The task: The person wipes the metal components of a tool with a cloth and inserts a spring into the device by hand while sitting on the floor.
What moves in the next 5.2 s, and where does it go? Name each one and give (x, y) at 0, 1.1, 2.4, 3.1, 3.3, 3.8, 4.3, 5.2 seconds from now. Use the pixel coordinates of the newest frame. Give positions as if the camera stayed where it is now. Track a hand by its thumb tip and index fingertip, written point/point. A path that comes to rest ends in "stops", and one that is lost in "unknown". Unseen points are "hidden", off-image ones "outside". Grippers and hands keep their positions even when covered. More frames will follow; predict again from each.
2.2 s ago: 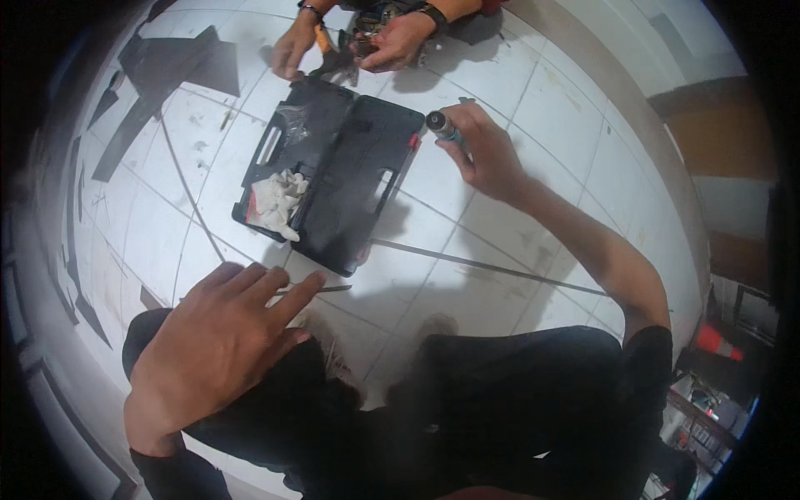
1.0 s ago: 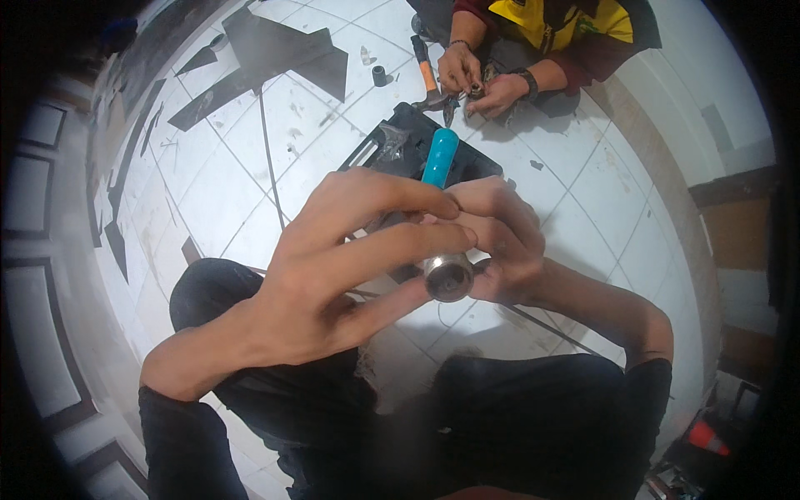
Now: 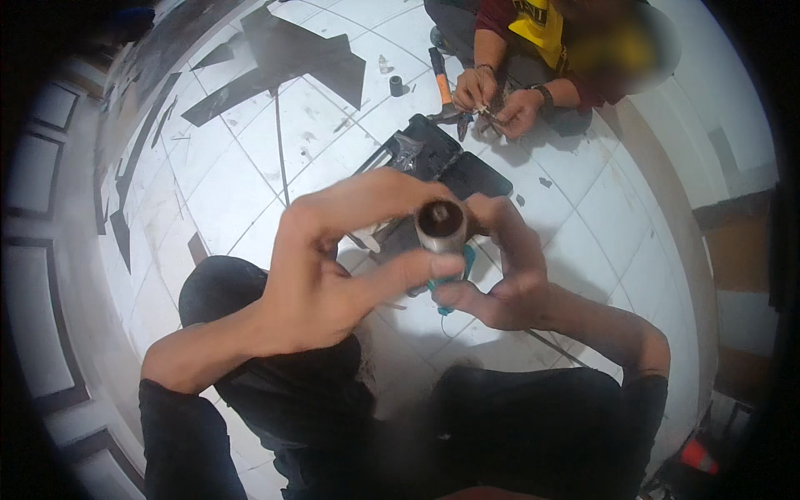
teal nail gun with steel barrel: (446, 256) (385, 227) (482, 277) (466, 269) (462, 265) (451, 256) (398, 211) (302, 165)
left hand: (442, 272)/(449, 214) (160, 178)/(328, 137) (479, 388)/(488, 328) (458, 372)/(462, 327) (440, 343)/(448, 325) (448, 368)/(451, 314) (449, 263)/(448, 186) (309, 185)/(309, 150)
right hand: (431, 304)/(452, 229) (430, 305)/(428, 243) (428, 260)/(432, 223) (431, 240)/(435, 206) (431, 239)/(438, 204) (432, 235)/(439, 202) (406, 253)/(409, 188) (449, 218)/(446, 216)

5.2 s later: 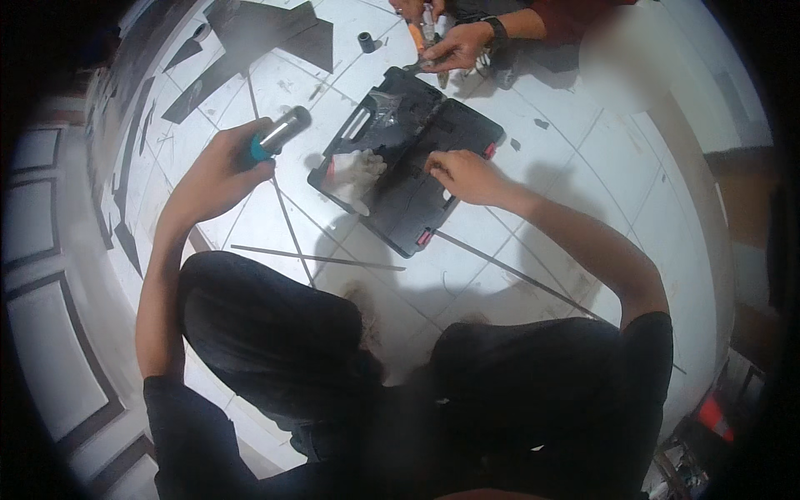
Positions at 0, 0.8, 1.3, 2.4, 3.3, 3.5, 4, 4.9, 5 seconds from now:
teal nail gun with steel barrel: (260, 146) (176, 215) (204, 180) (278, 126) (285, 174) (324, 221) (303, 200) (128, 252) (123, 252)
small thin metal pin: hidden (312, 72) (288, 104) (460, 38) (458, 72) (439, 214) hidden hidden hidden
left hand: (269, 166)/(267, 129) (197, 223)/(189, 206) (226, 194)/(227, 163) (298, 138)/(297, 120) (310, 200)/(325, 184) (345, 267)/(366, 252) (238, 62)/(377, 102) unknown
right hand: (435, 171)/(433, 170) (312, 89)/(312, 87) (298, 113)/(300, 106) (479, 41)/(463, 38) (473, 89)/(475, 69) (447, 224)/(447, 196) (380, 317)/(393, 249) (307, 319)/(275, 248) (313, 326)/(273, 251)

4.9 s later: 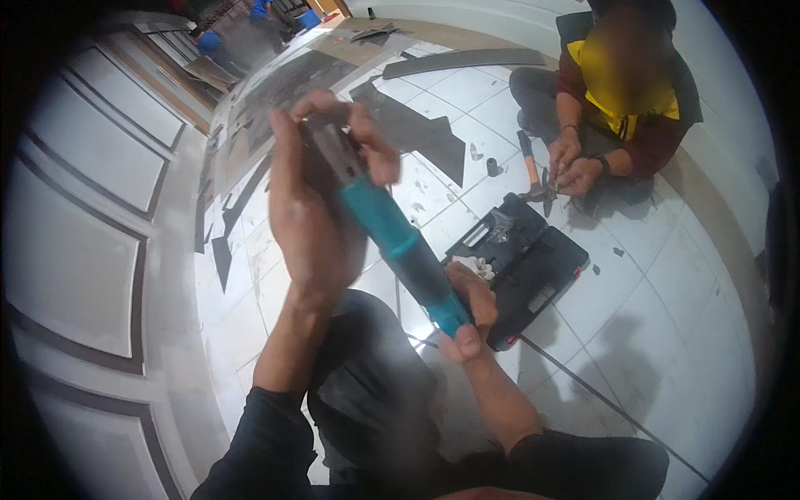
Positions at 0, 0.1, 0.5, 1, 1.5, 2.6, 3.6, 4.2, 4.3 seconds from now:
teal nail gun with steel barrel: (390, 231) (390, 229) (411, 257) (439, 270) (451, 274) (392, 252) (429, 277) (416, 275) (416, 276)
left hand: (273, 119)/(346, 102) (274, 119)/(352, 100) (282, 129)/(378, 138) (342, 162)/(429, 192) (366, 216)/(460, 216) (259, 249)/(442, 167) (389, 303)/(467, 259) (338, 281)/(460, 269) (336, 292)/(462, 266)
right hand: (462, 330)/(441, 287) (463, 337)/(436, 291) (472, 361)/(432, 324) (487, 358)/(442, 315) (487, 355)/(459, 300) (467, 358)/(451, 318) (425, 348)/(448, 290) (424, 343)/(456, 295) (424, 343)/(456, 294)

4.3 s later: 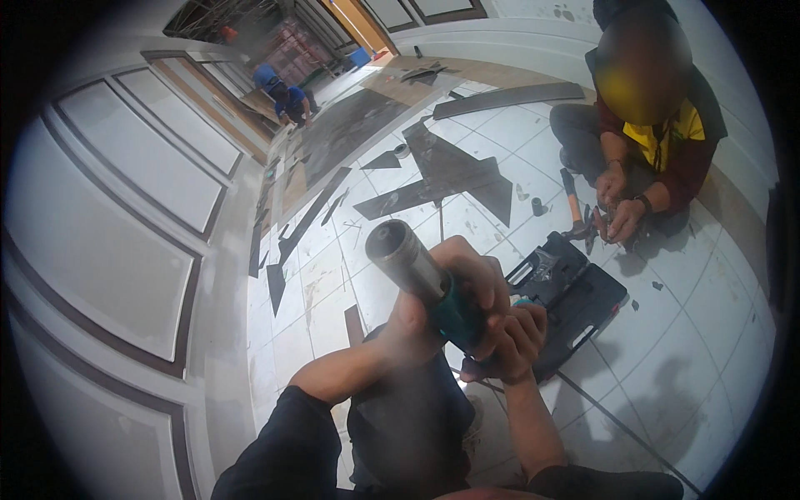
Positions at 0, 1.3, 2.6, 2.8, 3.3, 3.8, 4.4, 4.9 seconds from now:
teal nail gun with steel barrel: (450, 306) (453, 299) (444, 289) (445, 290) (438, 278) (432, 277) (445, 283) (445, 280)
left hand: (381, 308)/(484, 297) (499, 338)/(482, 289) (492, 316)/(468, 272) (489, 316)/(468, 273) (482, 308)/(462, 268) (464, 303)/(452, 267) (474, 308)/(469, 268) (478, 300)/(470, 267)
right hand: (456, 368)/(489, 326) (529, 387)/(535, 343) (531, 360)/(532, 330) (531, 365)/(534, 331) (611, 317)/(598, 262) (601, 299)/(600, 289) (574, 321)/(582, 314) (512, 309)/(514, 304)

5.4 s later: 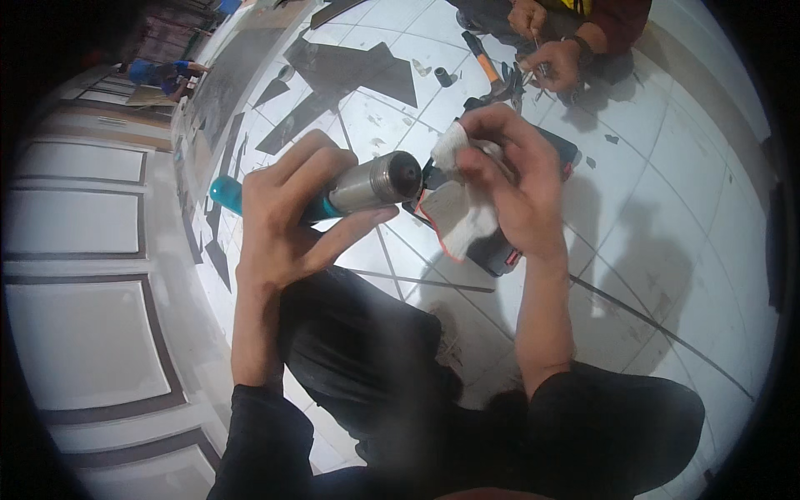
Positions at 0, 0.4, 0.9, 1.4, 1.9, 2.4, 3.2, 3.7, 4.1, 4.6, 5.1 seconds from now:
teal nail gun with steel barrel: (319, 203) (330, 212) (346, 218) (343, 217) (324, 222) (388, 213) (378, 222) (357, 261) (355, 269) (354, 249) (353, 246)
white cloth glove with orange cuff: (462, 194) hidden (651, 281) (526, 213) (395, 244) (604, 222) (581, 227) (394, 365) (338, 385) (292, 279) (294, 237)
left hand: (385, 211)/(353, 174) (408, 260)/(373, 169) (378, 219)/(375, 178) (351, 206)/(359, 178) (377, 195)/(393, 206) (404, 120)/(435, 165) (336, 135)/(386, 183) (379, 167)/(425, 186) (372, 221)/(431, 209) (307, 138)/(417, 169) (341, 189)/(423, 168)
right hand: (462, 148)/(456, 137) (440, 225)/(438, 147) (416, 235)/(425, 165) (383, 232)/(402, 172) (360, 248)/(379, 184) (401, 229)/(418, 145) (405, 222)/(409, 174) (387, 255)/(397, 198) (391, 267)/(401, 192) (380, 231)/(388, 172) (371, 232)/(387, 176)

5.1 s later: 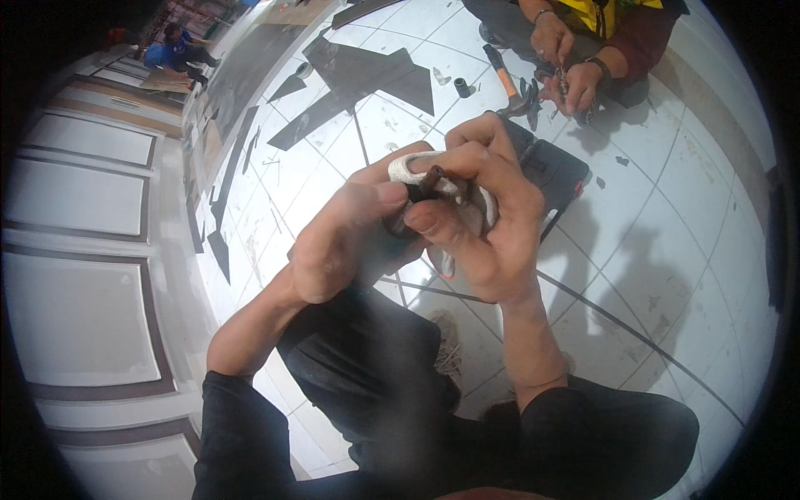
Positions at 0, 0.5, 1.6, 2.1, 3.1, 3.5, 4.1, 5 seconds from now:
teal nail gun with steel barrel: (381, 244) (386, 244) (405, 238) (351, 214) (349, 216) (343, 221) (321, 222) (326, 227)
white cloth glove with orange cuff: (450, 200) (460, 195) (461, 215) (497, 203) (524, 244) (499, 239) (504, 221) (501, 228)
left hand: (381, 185)/(450, 175) (369, 184)/(445, 187) (392, 187)/(456, 185) (474, 261)/(410, 155) (461, 281)/(402, 175) (452, 297)/(407, 181) (450, 245)/(398, 189) (455, 250)/(403, 193)
right hand: (401, 231)/(419, 179) (413, 209)/(431, 164) (452, 234)/(438, 172) (477, 219)/(480, 169) (532, 216)/(543, 170) (485, 245)/(486, 212) (466, 211)/(470, 185) (474, 217)/(474, 198)

